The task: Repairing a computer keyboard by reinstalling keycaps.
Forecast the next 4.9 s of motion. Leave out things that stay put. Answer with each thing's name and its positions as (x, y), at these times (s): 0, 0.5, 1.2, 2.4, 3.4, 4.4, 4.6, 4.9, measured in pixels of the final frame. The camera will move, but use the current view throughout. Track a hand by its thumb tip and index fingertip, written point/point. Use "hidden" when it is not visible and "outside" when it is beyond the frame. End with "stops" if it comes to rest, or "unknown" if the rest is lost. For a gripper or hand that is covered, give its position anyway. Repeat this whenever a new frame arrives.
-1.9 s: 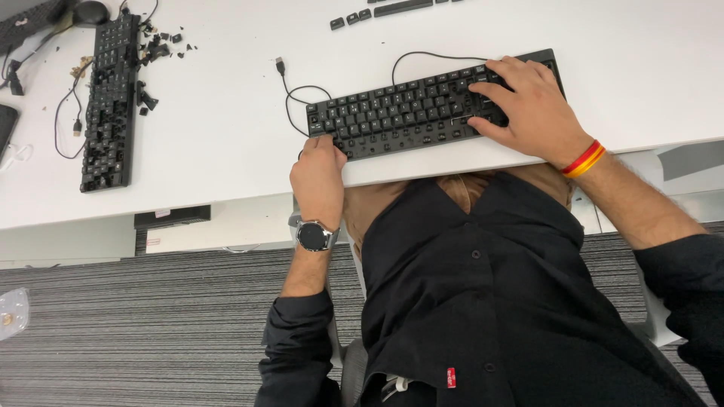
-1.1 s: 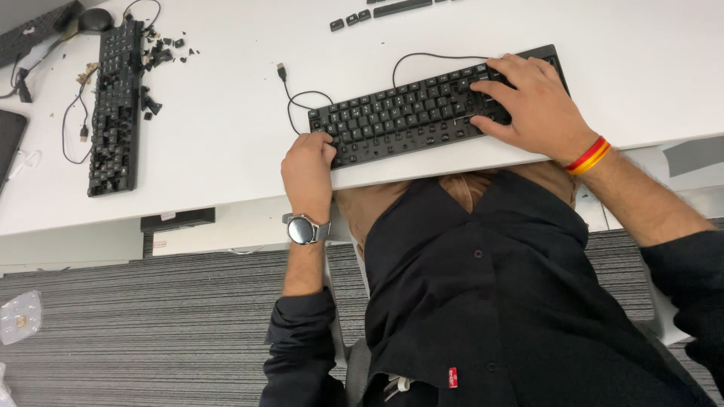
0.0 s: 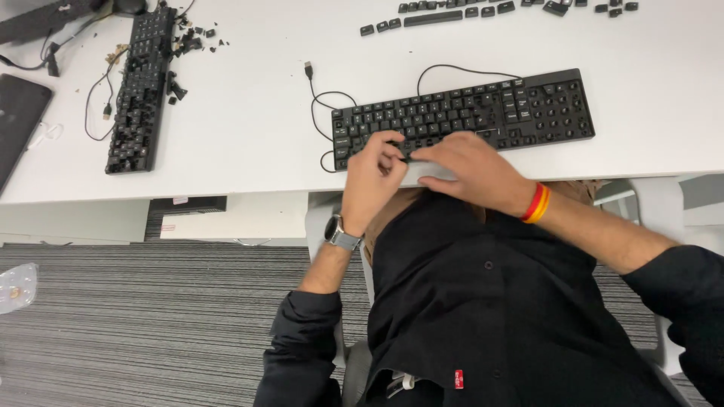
wide black keycap: hidden (351, 141) (351, 149) (416, 157) (419, 163) stops
left hand: (398, 158)/(398, 137) (363, 147)/(350, 134) (353, 155)/(346, 150) (412, 163)/(417, 146) (418, 171)/(418, 155) (423, 173)/(426, 156) stops
right hand: (425, 183)/(416, 156) (424, 179)/(421, 168) (424, 181)/(420, 170) (428, 166)/(424, 156) (438, 170)/(429, 160) stops

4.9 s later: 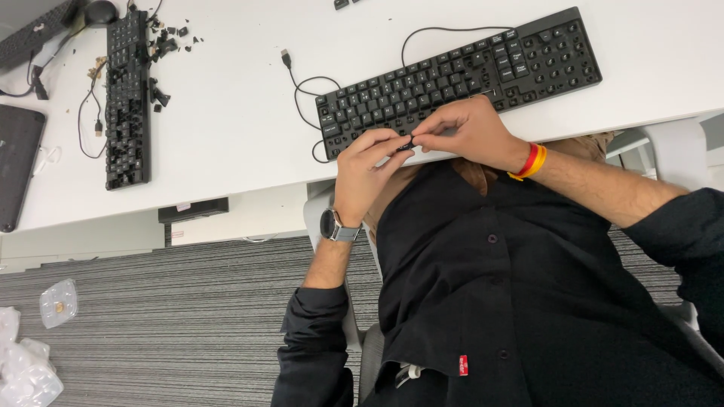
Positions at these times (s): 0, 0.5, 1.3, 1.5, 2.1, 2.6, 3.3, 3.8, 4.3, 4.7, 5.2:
wide black keycap: (405, 144) (404, 141) (382, 141) (335, 55) outside hidden hidden hidden hidden hidden outside
medium black keycap: hidden hidden hidden hidden hidden hidden hidden (325, 127) (327, 129) (312, 60) hidden
left hand: (410, 153)/(407, 135) (410, 151)/(406, 129) (393, 143)/(387, 117) (340, 63)/(322, 30) outside (346, 3)/outside (341, 112)/(339, 95) (335, 130)/(317, 121) (326, 127)/(321, 125) (303, 48)/(308, 50) outside
right hand: (420, 142)/(416, 134) (420, 143)/(415, 134) (437, 135)/(431, 106) (477, 129)/(472, 100) (487, 131)/(483, 103) (488, 129)/(485, 106) (479, 122)/(480, 106) (471, 140)/(473, 104) (473, 142)/(474, 106) stops

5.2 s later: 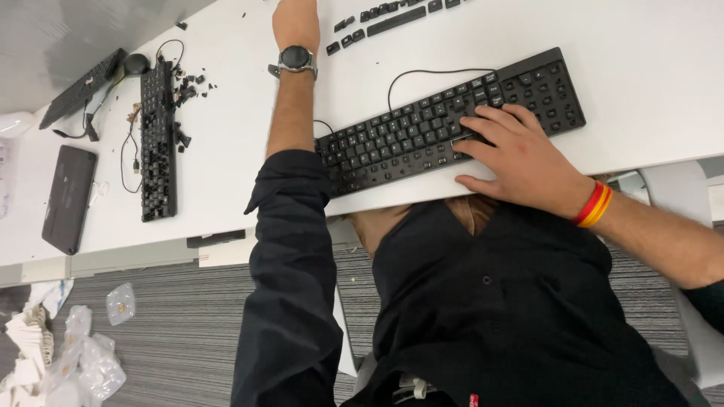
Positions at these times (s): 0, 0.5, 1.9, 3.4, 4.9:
left hand: (306, 15)/(305, 13) (306, 29)/(304, 31) (337, 29)/(327, 29) (333, 30)/(335, 32) (316, 48)/(313, 46)

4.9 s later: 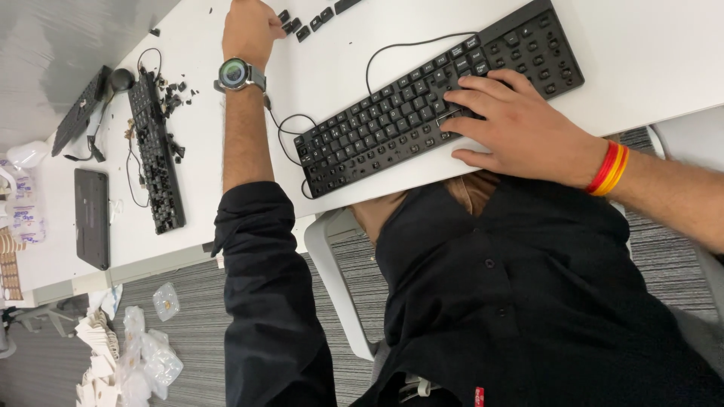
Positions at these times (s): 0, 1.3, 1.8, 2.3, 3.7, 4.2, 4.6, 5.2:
medium black keycap: (283, 17) hidden (248, 22) stops
small black keycap: hidden hidden hidden hidden (439, 187) (448, 170) (449, 173) (438, 170)
left hand: (279, 31)/(276, 29) (309, 154)/(304, 146) (328, 163)/(322, 148) (332, 160)/(327, 151) (440, 177)/(457, 180) (441, 178)/(458, 167) (445, 175)/(461, 170) (448, 178)/(458, 172)
right hand: (457, 158)/(446, 126) (454, 153)/(439, 122) (455, 144)/(444, 117) (457, 141)/(444, 114) (446, 194)/(425, 177) (454, 178)/(443, 161) (454, 187)/(433, 166) (457, 184)/(437, 179)

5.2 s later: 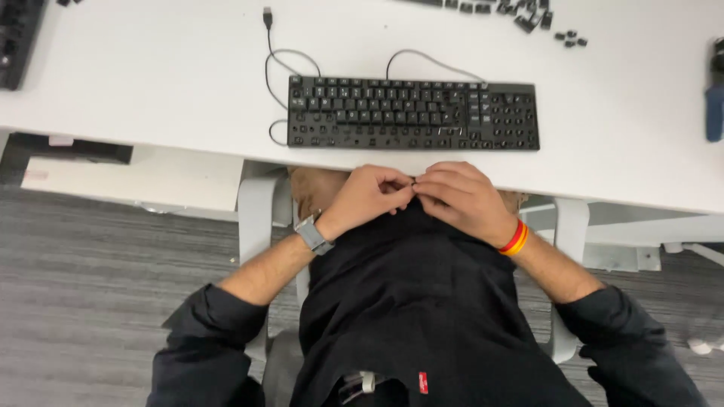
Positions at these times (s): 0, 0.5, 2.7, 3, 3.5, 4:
small black keycap: (414, 181) outside hidden outside stops
left hand: (409, 193)/(412, 193) (409, 202)/(411, 204) (390, 202)/(395, 201) (383, 165)/(382, 155) (375, 149)/(323, 84) (375, 150)/(324, 84)
right hand: (421, 199)/(417, 186) outside unknown

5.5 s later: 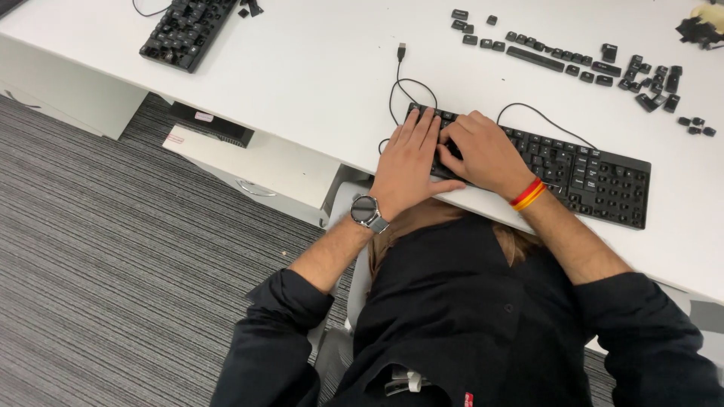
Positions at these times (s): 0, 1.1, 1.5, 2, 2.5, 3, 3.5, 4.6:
small black keycap: hidden (451, 121) (447, 121) (452, 120) (450, 123) (442, 135) (439, 141) (498, 37)
left hand: (463, 189)/(434, 117) (460, 182)/(438, 118) (454, 165)/(444, 124) (452, 168)/(444, 129) (450, 168)/(443, 129) (439, 149)/(440, 128) (439, 148)/(439, 131) (435, 159)/(429, 156)
right hand: (442, 151)/(449, 141) (455, 130)/(450, 115) (454, 127)/(449, 117) (454, 126)/(452, 116) (455, 125)/(453, 116) (451, 137)/(447, 132) (446, 147)/(444, 140) (500, 41)/(501, 31)

